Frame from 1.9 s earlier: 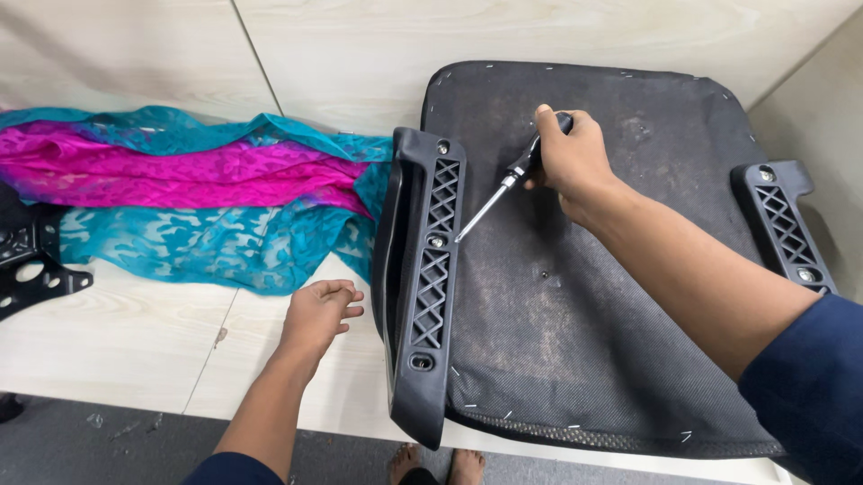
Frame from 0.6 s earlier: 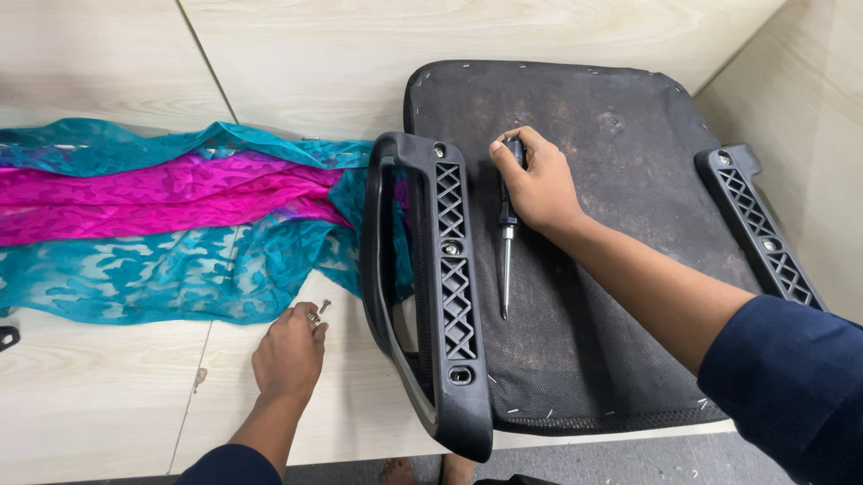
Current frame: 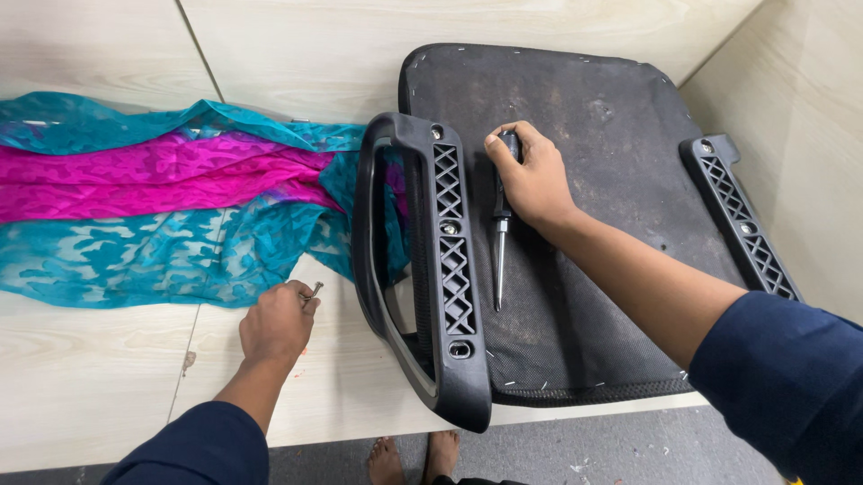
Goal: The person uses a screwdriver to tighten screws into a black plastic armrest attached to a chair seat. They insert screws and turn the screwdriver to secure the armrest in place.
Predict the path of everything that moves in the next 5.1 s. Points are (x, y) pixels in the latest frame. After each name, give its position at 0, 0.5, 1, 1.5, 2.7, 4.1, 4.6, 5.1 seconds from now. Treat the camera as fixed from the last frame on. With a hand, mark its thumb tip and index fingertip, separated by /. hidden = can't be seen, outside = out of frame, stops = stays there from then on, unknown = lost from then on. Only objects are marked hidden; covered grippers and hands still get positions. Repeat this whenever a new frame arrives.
black-handled screwdriver: (503, 214) (502, 224) (504, 227) (508, 229) (511, 226) (510, 230) stops
small silver screw: (305, 298) (301, 301) (360, 281) (375, 255) (471, 339) (490, 342) (478, 348) (482, 350)
left hand: (315, 302)/(307, 298) (315, 301)/(310, 299) (359, 274)/(349, 270) (376, 253)/(367, 244) (477, 349)/(474, 336) (495, 359)/(495, 344) (480, 366)/(478, 350) (483, 369)/(483, 345)
right hand: (490, 140)/(494, 145) (488, 147)/(492, 149) (495, 150)/(496, 152) (499, 151)/(499, 154) (503, 151)/(502, 154) (503, 154)/(503, 156) stops

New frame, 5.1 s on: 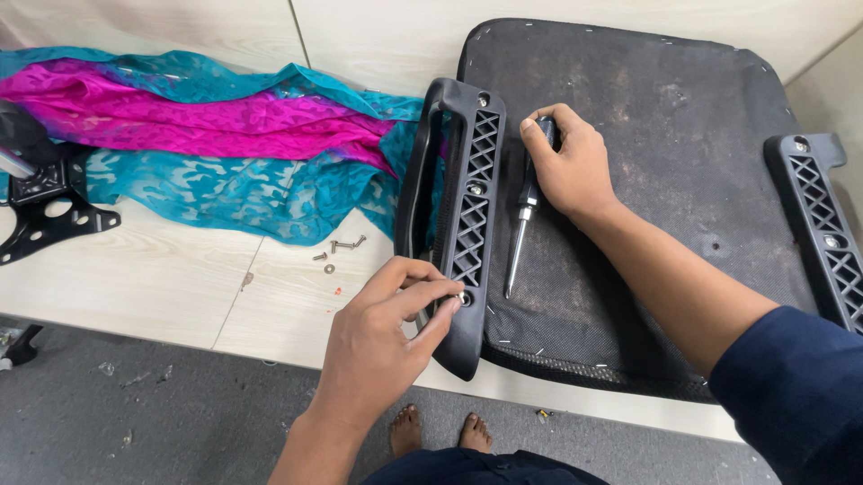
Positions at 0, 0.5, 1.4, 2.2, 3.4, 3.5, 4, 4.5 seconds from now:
black-handled screwdriver: (527, 202) (528, 202) (528, 203) (529, 205) (529, 205) (529, 206) (549, 187) (558, 185)
left hand: (452, 308)/(457, 286) (468, 322)/(475, 292) (431, 259)/(431, 255) (445, 229)/(480, 265) (443, 241)/(472, 259) (444, 237)/(473, 260) (489, 267)/(462, 246) (487, 297)/(464, 259)
right hand: (526, 124)/(533, 127) (526, 126)/(533, 128) (527, 123)/(534, 124) (531, 126)/(538, 125) (531, 123)/(538, 127) (533, 124)/(537, 129) (570, 100)/(572, 95) (576, 116)/(593, 75)

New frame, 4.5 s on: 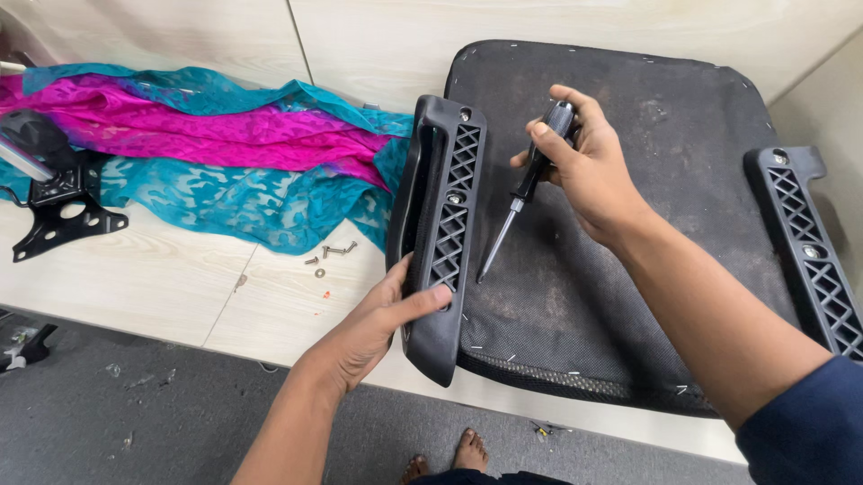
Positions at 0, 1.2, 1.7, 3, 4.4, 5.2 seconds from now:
black-handled screwdriver: (523, 191) (458, 214) (480, 220) (457, 228) (519, 246) (522, 268)
small silver screw: hidden (437, 300) (430, 309) (424, 311) (447, 322) (440, 334)
left hand: (444, 294)/(434, 261) (422, 313)/(414, 266) (427, 313)/(416, 264) (427, 315)/(413, 267) (448, 328)/(437, 300) (444, 323)/(432, 315)
right hand: (535, 125)/(555, 88) (457, 155)/(492, 55) (489, 157)/(536, 60) (468, 176)/(496, 84) (542, 198)/(566, 95) (552, 238)/(550, 144)

